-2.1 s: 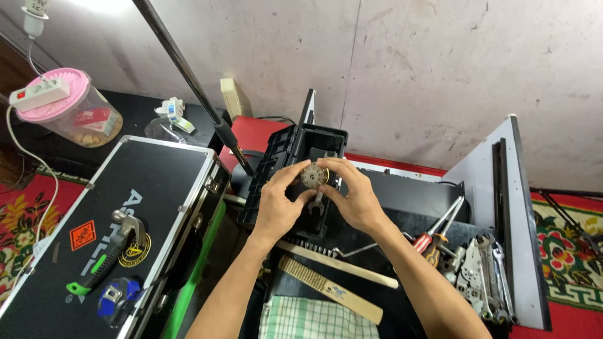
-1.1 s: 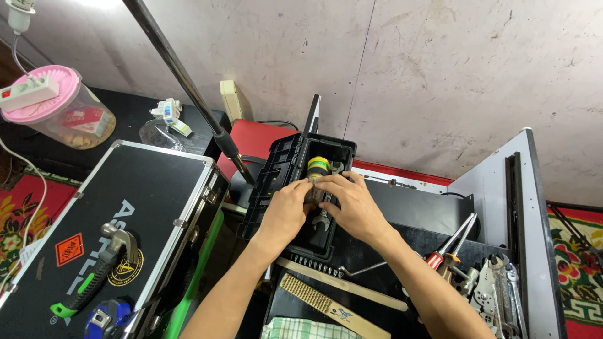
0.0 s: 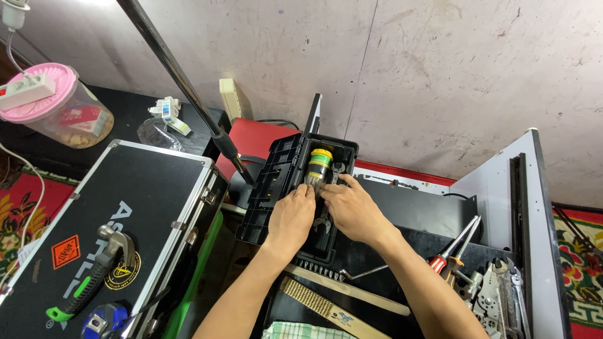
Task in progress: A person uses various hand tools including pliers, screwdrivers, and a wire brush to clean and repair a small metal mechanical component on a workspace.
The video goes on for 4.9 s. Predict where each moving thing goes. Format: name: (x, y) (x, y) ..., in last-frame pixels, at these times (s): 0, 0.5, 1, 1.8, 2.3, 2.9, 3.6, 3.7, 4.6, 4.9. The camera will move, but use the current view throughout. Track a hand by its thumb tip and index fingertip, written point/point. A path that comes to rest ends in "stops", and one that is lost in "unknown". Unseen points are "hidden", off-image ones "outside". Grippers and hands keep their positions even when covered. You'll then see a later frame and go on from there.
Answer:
dark steel wrench: (507, 299) (507, 299) (507, 299) (507, 299) (507, 299) (507, 299) (507, 299) (507, 299) (520, 314) (509, 311)
left hand: (300, 207)/(308, 189) (306, 204)/(311, 193) (366, 238)/(364, 224) (504, 330)/(509, 313) (511, 333)/(506, 309) (509, 332)/(504, 309) (506, 331)/(501, 309) (506, 331)/(501, 307) (499, 321)/(500, 305) (491, 290)/(488, 264)
right hand: (325, 201)/(321, 198) (328, 199)/(322, 191) (388, 233)/(387, 223) (536, 333)/(534, 316) (517, 328)/(512, 313) (506, 329)/(517, 305) (515, 324)/(522, 306) (519, 323)/(526, 307) (528, 330)/(528, 307) (518, 333)/(514, 307)

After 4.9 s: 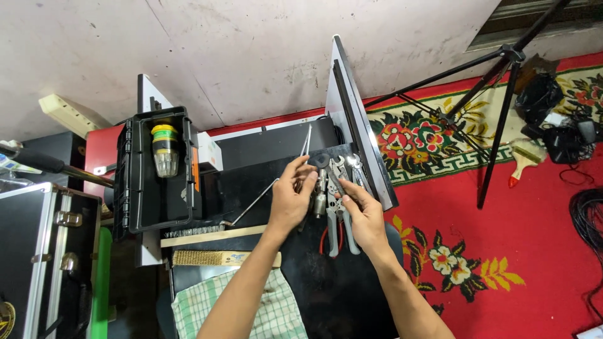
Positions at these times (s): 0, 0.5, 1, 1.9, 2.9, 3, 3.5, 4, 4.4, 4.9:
dark steel wrench: (336, 185) (299, 202) (288, 217) (174, 199) (171, 160) (173, 165) hidden hidden hidden hidden
left hand: (314, 175)/(309, 157) (283, 204)/(275, 187) (282, 247)/(273, 222) (182, 244)/(169, 218) (183, 193)/(181, 178) (180, 190)/(180, 177) (173, 185)/(178, 189) (176, 188)/(182, 193) (170, 189)/(176, 193) (175, 191)/(181, 196)
right hand: (344, 196)/(338, 180) (321, 207)/(321, 189) (307, 203)/(310, 181) (194, 173)/(195, 144) (180, 152)/(178, 141) (183, 153)/(182, 142) (193, 152)/(195, 150) (196, 150)/(198, 153) (190, 153)/(197, 152) (187, 153)/(199, 153)

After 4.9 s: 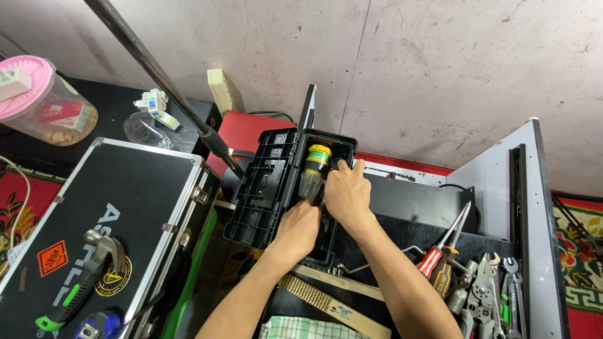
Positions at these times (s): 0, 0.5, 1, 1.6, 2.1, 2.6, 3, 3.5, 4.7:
left hand: (308, 221)/(310, 228) (311, 225)/(312, 222) (310, 226)/(317, 215) (309, 230)/(322, 209) (303, 236)/(314, 207) (404, 278)/(412, 263) (486, 309)/(490, 292) (505, 279)/(503, 263) (517, 281)/(512, 261)
right hand: (329, 185)/(339, 187) (333, 187)/(339, 192) (336, 186)/(338, 190) (335, 190)/(338, 190) (332, 184)/(333, 174) (442, 267)/(443, 256) (520, 331)/(520, 318) (508, 337)/(510, 326) outside/(519, 326)

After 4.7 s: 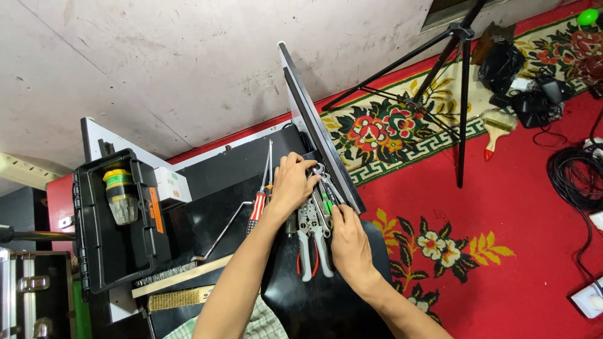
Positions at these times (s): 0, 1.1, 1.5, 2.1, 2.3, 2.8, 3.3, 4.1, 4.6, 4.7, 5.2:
shiny chrome wrench: (330, 187) (327, 195) (326, 200) (321, 200) (321, 200) (311, 200) (251, 233) (209, 274) (162, 264) (140, 258) (114, 211)
left hand: (319, 175)/(315, 162) (323, 181)/(326, 172) (323, 193)/(325, 181) (312, 185)/(315, 174) (311, 185)/(314, 175) (294, 185)/(293, 174) (218, 249)/(218, 242) (203, 317)/(208, 307) (167, 323)/(158, 293) (142, 315)/(135, 289) (116, 252)/(115, 234)
right hand: (345, 227)/(335, 206) (333, 224)/(335, 201) (331, 227)/(335, 212) (330, 222)/(328, 211) (329, 221)/(328, 211) (323, 218)/(320, 207) (271, 225)/(276, 207) (202, 257)/(208, 227) (153, 248)/(158, 213) (129, 240)/(140, 199) (107, 197)/(95, 183)

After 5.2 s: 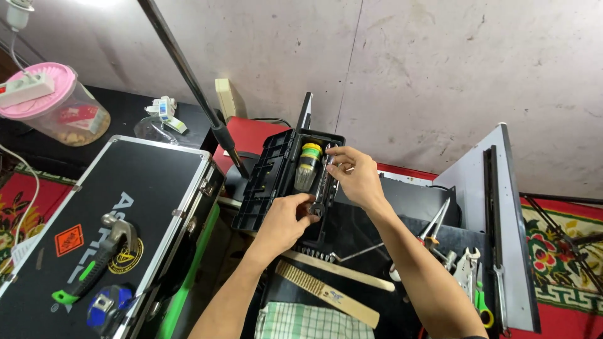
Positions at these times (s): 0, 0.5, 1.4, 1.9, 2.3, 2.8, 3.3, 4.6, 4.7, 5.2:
left hand: (316, 216)/(317, 200) (318, 207)/(319, 204) (307, 204)/(313, 204) (307, 202)/(310, 209) (306, 200)/(306, 212) (305, 211)/(308, 214) (314, 200)/(320, 183) (484, 264)/(480, 248) (481, 263)/(479, 249) (489, 261)/(483, 249)
right hand: (329, 169)/(327, 152) (324, 169)/(327, 158) (338, 173)/(335, 178) (335, 175)/(334, 180) (331, 179)/(331, 180) (346, 163)/(337, 157) (360, 200)/(355, 192) (485, 328)/(485, 316) (488, 325)/(489, 313) (480, 322)/(482, 312)

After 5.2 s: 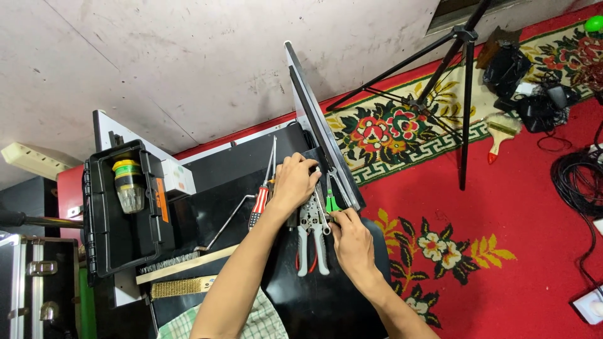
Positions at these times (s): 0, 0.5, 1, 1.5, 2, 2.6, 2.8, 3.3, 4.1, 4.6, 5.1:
slim open-end steel wrench: (318, 202) (319, 201) (321, 201) (286, 206) (242, 238) (228, 259) (223, 262) (206, 269) (194, 275) (193, 277) (193, 282)
left hand: (319, 171)/(316, 162) (322, 171)/(316, 166) (320, 166)/(320, 159) (260, 205)/(251, 193) (224, 259)/(200, 239) (225, 298)/(211, 279) (223, 303)/(208, 285) (209, 311)/(193, 296) (200, 319)/(191, 304) (201, 323)/(195, 299) (206, 321)/(195, 300)
right hand: (332, 224)/(331, 215) (334, 223)/(334, 216) (339, 222)/(337, 213) (311, 219)/(308, 213) (264, 230)/(275, 215) (235, 234)/(239, 217) (225, 242)/(229, 221) (207, 251)/(211, 226) (189, 253)/(194, 232) (188, 254)/(182, 233) (191, 254)/(183, 236)

